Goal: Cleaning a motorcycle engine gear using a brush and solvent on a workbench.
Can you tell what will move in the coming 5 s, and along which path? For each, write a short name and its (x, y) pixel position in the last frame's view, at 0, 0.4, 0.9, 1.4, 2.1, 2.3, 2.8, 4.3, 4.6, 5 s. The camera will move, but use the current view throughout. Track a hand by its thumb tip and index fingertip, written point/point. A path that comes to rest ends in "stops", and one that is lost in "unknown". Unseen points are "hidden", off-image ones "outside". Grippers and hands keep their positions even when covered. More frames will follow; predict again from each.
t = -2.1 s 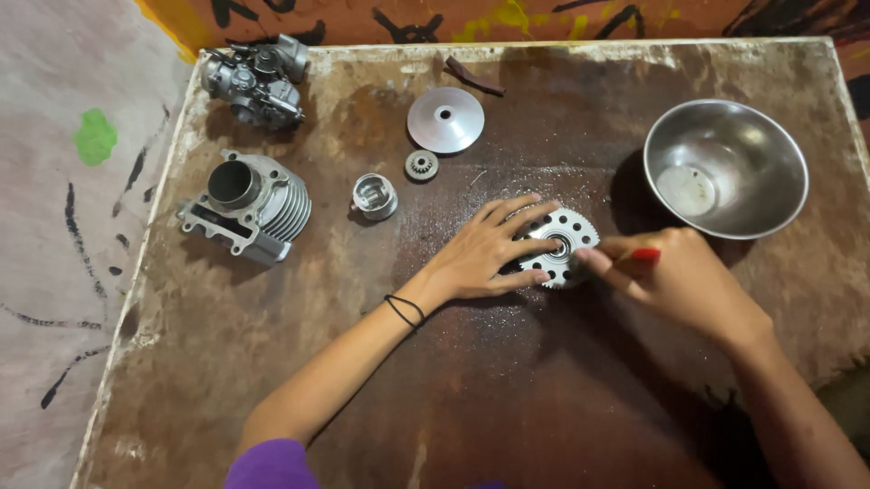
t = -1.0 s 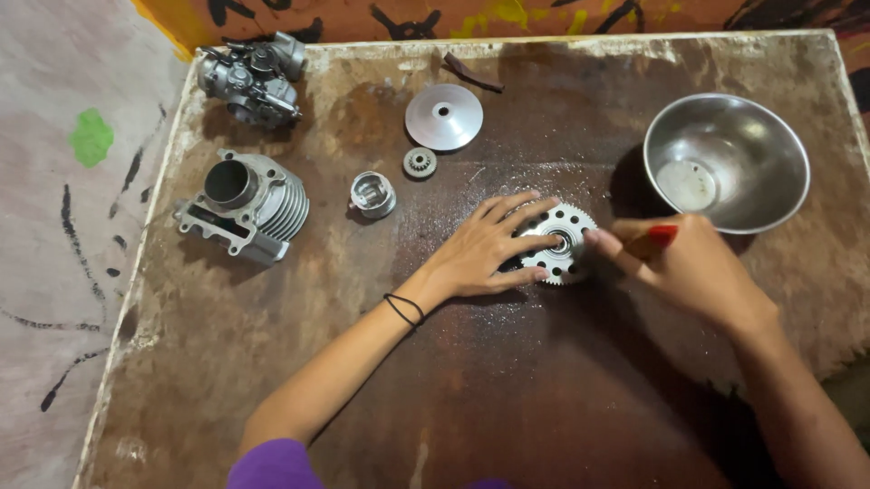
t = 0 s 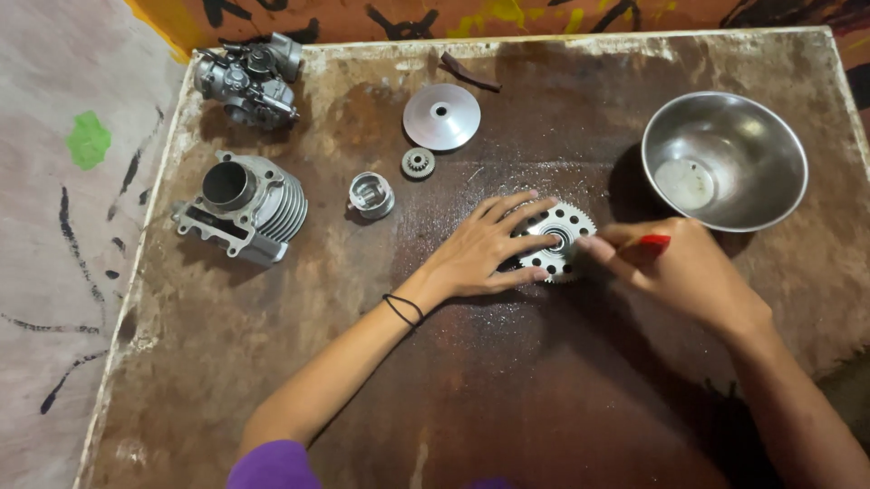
right hand: (586, 258)/(600, 258) (595, 246)/(603, 247) (583, 256)/(597, 262) (591, 247)/(608, 252) (592, 241)/(610, 250) (592, 246)/(599, 250) (588, 252)/(599, 255) (591, 239)/(606, 244) (594, 244)/(607, 248) (588, 245)/(606, 249)

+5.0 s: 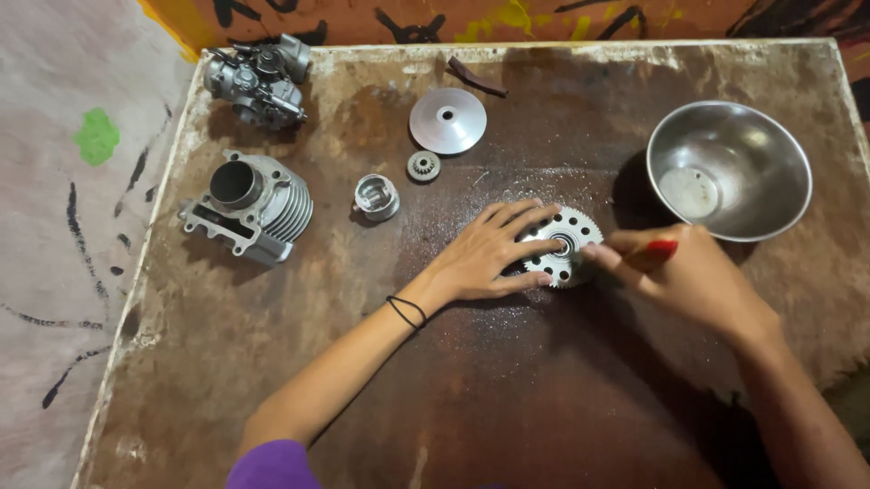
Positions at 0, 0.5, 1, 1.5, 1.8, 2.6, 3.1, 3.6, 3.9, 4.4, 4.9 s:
right hand: (591, 250)/(609, 254) (595, 265)/(597, 260) (590, 252)/(602, 255) (582, 269)/(592, 269) (583, 268)/(588, 259) (596, 253)/(608, 260) (595, 249)/(607, 254) (593, 262)/(594, 258) (583, 260)/(598, 268) (600, 245)/(609, 250) (593, 258)/(599, 259)

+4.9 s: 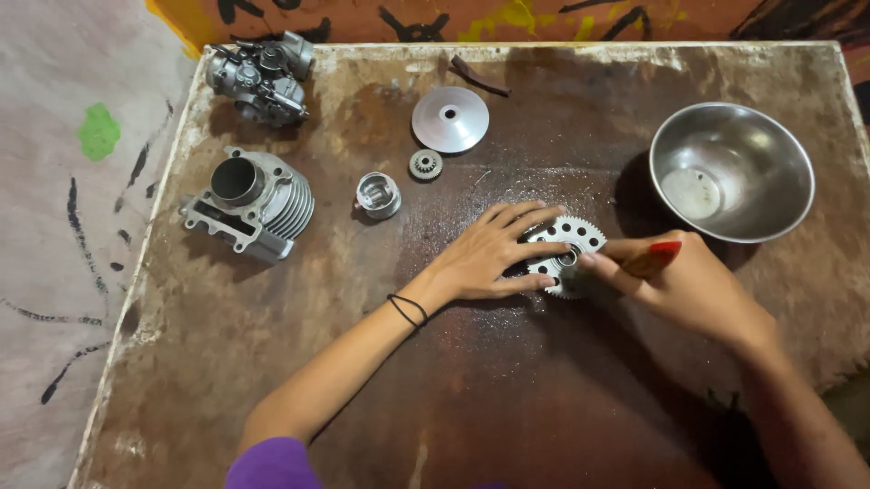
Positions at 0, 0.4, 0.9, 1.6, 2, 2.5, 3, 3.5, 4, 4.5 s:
wooden brush with red tip: (631, 265) (633, 266) (636, 256) (632, 261) (632, 269) (642, 249) (626, 265) (624, 269) (631, 263) (634, 262)
right hand: (595, 258)/(601, 259) (588, 258)/(608, 269) (597, 246)/(616, 257) (592, 256)/(608, 260) (586, 267)/(604, 270) (598, 249)/(612, 256) (587, 260)/(597, 262) stops

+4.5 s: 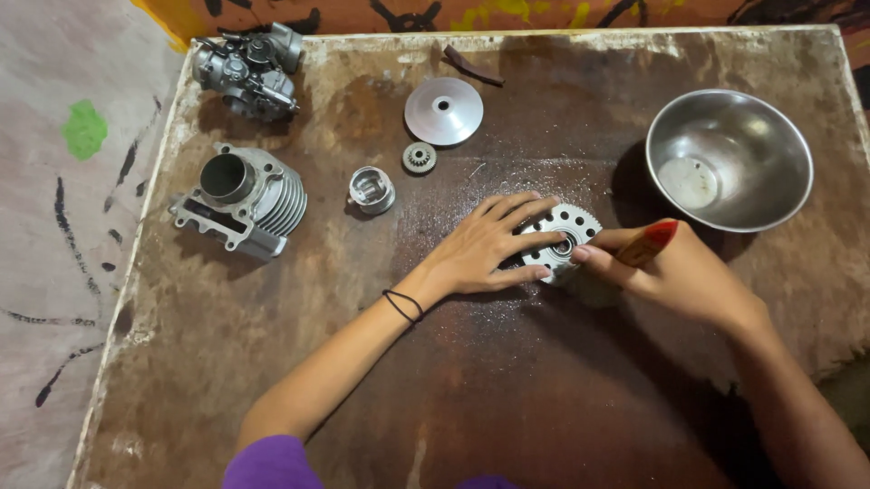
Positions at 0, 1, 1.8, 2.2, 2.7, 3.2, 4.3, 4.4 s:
wooden brush with red tip: (629, 254) (622, 260) (642, 250) (646, 248) (642, 247) (631, 251) (631, 254) (658, 238)
right hand: (576, 254)/(590, 260) (573, 262)/(586, 266) (591, 246)/(610, 260) (596, 251)/(617, 262) (591, 247)/(610, 258) (585, 249)/(596, 256) (592, 251)/(590, 254) (616, 236)/(610, 246)

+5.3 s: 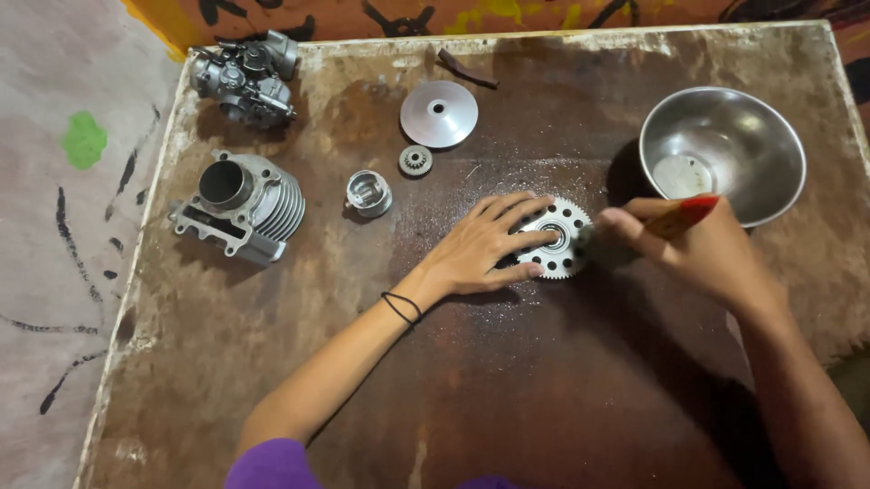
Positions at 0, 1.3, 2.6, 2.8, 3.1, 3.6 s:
large silver gear with holes: (553, 238) (544, 218) (548, 236) (551, 235) (552, 237) (546, 243)
wooden brush with red tip: (651, 228) (634, 226) (629, 238) (617, 261) (625, 242) (617, 255)
right hand: (605, 227)/(609, 230) (596, 231)/(595, 225) (586, 244)/(580, 241) (572, 265)/(577, 260) (581, 240)/(583, 242) (580, 256)/(589, 253)

